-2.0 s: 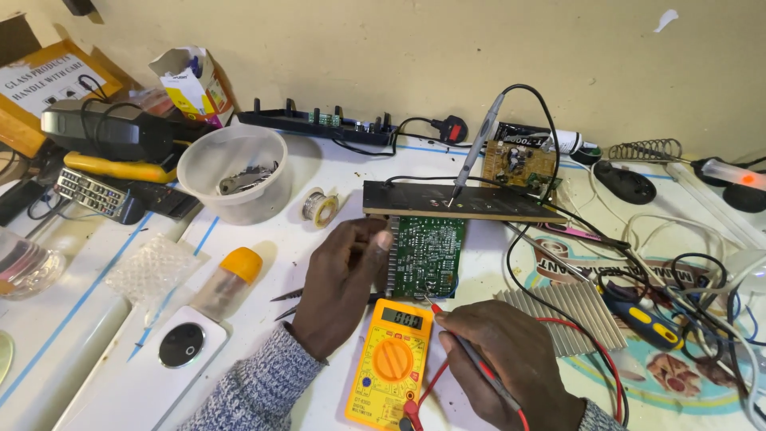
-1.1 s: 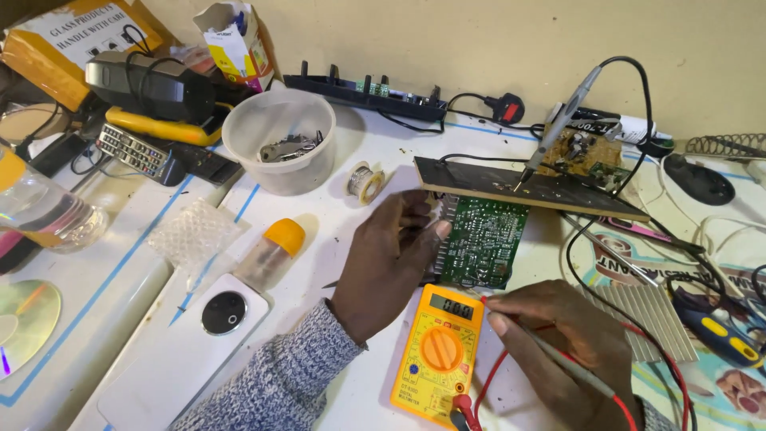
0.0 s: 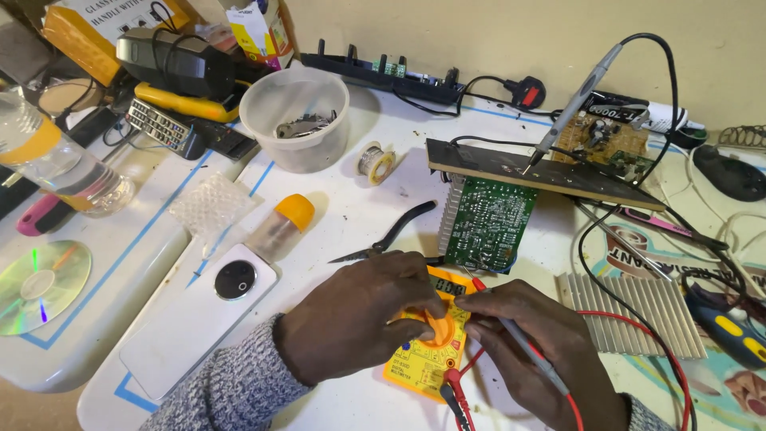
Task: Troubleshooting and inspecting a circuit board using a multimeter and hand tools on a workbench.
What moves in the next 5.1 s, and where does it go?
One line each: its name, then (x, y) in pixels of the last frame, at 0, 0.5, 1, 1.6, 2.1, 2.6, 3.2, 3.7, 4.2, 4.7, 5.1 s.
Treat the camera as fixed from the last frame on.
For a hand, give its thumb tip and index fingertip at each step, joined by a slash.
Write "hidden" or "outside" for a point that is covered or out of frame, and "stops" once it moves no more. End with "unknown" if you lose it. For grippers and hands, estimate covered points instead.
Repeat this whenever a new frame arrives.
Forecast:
red and grey test probe with red lead: (523, 339) (521, 335) (520, 336) (521, 334) (519, 331) (518, 334) (517, 332) (578, 254) (551, 261) (546, 253) (543, 253)
left hand: (428, 327)/(440, 320) (408, 323)/(442, 334) (454, 326)/(414, 326) (445, 322)/(414, 353) (448, 335)/(445, 339) (438, 329)/(448, 338) (391, 264)/(418, 260) (465, 181)/(466, 184) (469, 198)/(477, 178) (478, 220)/(475, 190) (481, 236)/(480, 186)
right hand: (471, 328)/(461, 306) (469, 328)/(457, 303) (476, 318)/(459, 302) (479, 321)/(459, 303) (477, 317)/(459, 302) (477, 319)/(460, 305) (490, 314)/(466, 286) (529, 234)/(527, 214) (508, 233)/(524, 232) (509, 225)/(527, 230) (506, 227)/(520, 230)

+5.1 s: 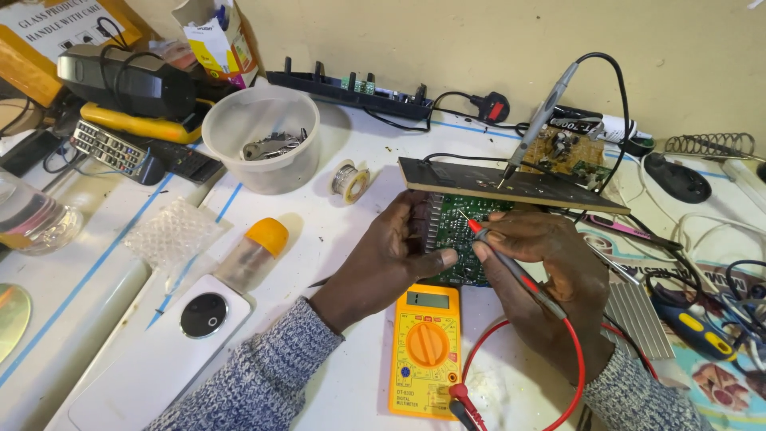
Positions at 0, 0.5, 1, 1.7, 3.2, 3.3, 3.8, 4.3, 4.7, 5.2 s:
right hand: (479, 244)/(494, 246) (484, 243)/(501, 247) (480, 245)/(496, 249) (484, 244)/(498, 246) (485, 250)/(500, 251) (484, 250)/(498, 251) (482, 251)/(496, 257) (482, 254)/(497, 261) (488, 245)/(504, 247) (484, 246)/(499, 250)

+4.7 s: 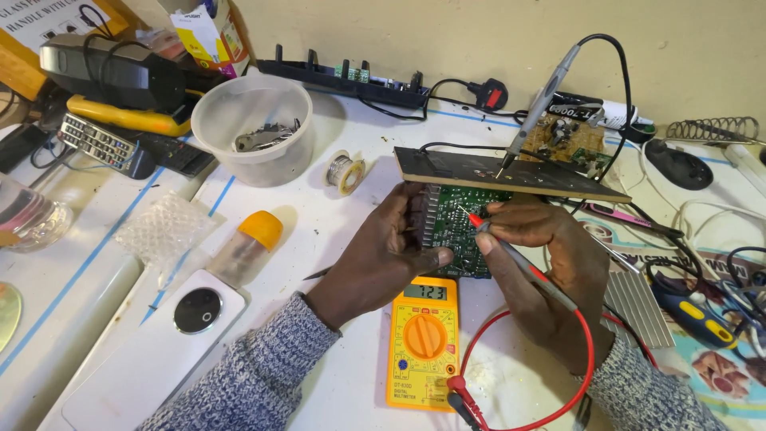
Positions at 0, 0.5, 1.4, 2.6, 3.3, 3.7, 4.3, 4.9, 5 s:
green circuit board with attached dark panel: (461, 214) (462, 214) (462, 214) (461, 215) (461, 215) (462, 215) (464, 208) (464, 195) (465, 195)
red and grey test probe with red lead: (522, 260) (518, 259) (517, 261) (523, 258) (526, 257) (526, 260) (521, 253) (520, 241) (541, 244)
left hand: (455, 253)/(451, 191) (455, 252)/(450, 192) (455, 254)/(451, 191) (455, 253)/(451, 190) (456, 256)/(450, 192) (456, 255)/(451, 191) (454, 248)/(446, 184) (454, 239)/(445, 174) (453, 239)/(442, 175)
right hand: (485, 235)/(502, 236) (481, 236)/(496, 239) (479, 236)/(497, 243) (484, 236)/(499, 238) (483, 235)/(501, 238) (485, 236)/(503, 239) (481, 227)/(498, 233) (485, 215)/(501, 218) (495, 212)/(510, 210)

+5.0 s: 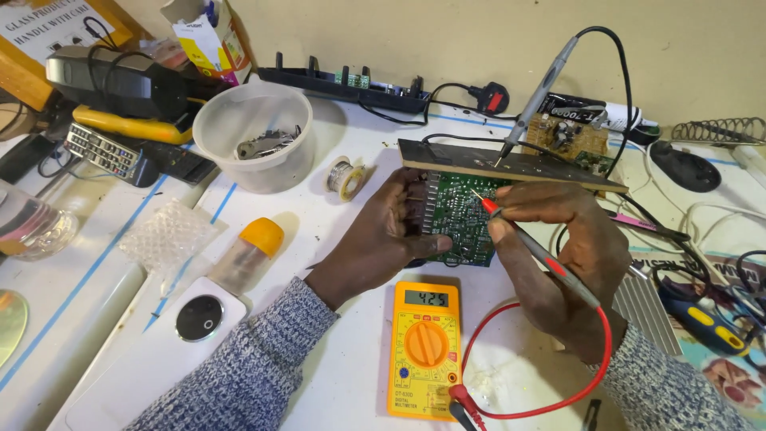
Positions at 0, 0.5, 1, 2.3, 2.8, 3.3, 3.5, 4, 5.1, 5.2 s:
red and grey test probe with red lead: (539, 251) (506, 255) (500, 254) stops
right hand: (492, 219)/(507, 217) (468, 225)/(481, 227) (467, 225)/(481, 230) (466, 222)/(482, 229) (469, 224)/(485, 225) (467, 223)/(482, 230) (467, 223)/(481, 230) stops

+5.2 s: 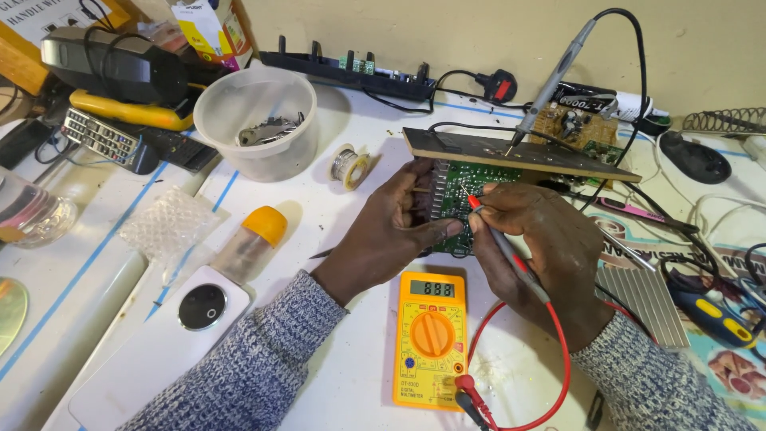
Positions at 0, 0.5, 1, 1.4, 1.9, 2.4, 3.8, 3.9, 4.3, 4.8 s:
red and grey test probe with red lead: (509, 248) (510, 248) (511, 246) (510, 246) (539, 258) (587, 236) (573, 228) (573, 228) (569, 227) (562, 233)
left hand: (463, 226)/(455, 169) (463, 227)/(456, 168) (462, 224)/(456, 170) (463, 225)/(455, 168) (460, 225)/(453, 171) (447, 196)/(441, 171) (438, 181)/(442, 174) (438, 181)/(442, 174) (440, 187)/(443, 170) (415, 181)/(409, 150)
right hand: (476, 216)/(486, 220) (474, 217)/(489, 222) (477, 211)/(493, 219) (476, 211)/(492, 219) (498, 223)/(520, 226) (549, 203)/(531, 200) (513, 240)/(530, 206) (513, 241)/(529, 207) (509, 242)/(523, 207) (505, 242)/(513, 209)

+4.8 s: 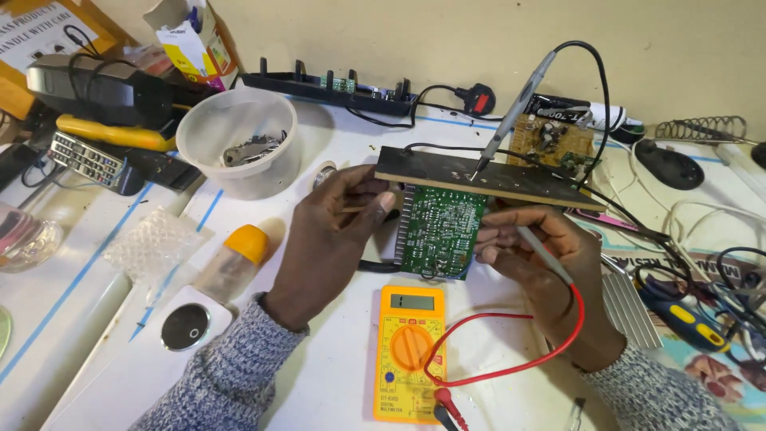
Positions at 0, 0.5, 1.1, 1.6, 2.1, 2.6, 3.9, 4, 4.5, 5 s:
green circuit board with attached dark panel: (444, 215) (456, 216) (456, 216) (462, 219) (464, 224) (468, 224) (453, 191) (454, 191) (456, 197) (457, 199)
red and grey test probe with red lead: (536, 244) (693, 298) (708, 267) (591, 220) (590, 224) (594, 229) (529, 264) (536, 257) (523, 269) (515, 274)
grey test probe with black lead: (517, 111) (517, 111) (517, 111) (519, 109) (501, 99) (496, 101) (484, 83) stops
left hand: (391, 198)/(386, 167) (456, 284)/(463, 271) (515, 276)/(520, 269) (499, 162)/(480, 169) (498, 150)/(464, 174) (497, 150)/(470, 177) (426, 192)/(428, 207) (427, 196)/(431, 205) (429, 206)/(436, 214) (430, 208)/(430, 223)
right hand: (483, 254)/(490, 222) (621, 286)/(608, 275) (636, 249)/(638, 239) (549, 212)/(541, 190) (557, 213)/(541, 192) (562, 219)/(547, 200) (501, 242)/(496, 199) (505, 235)/(505, 203) (481, 242)/(488, 225) (476, 249)/(481, 230)

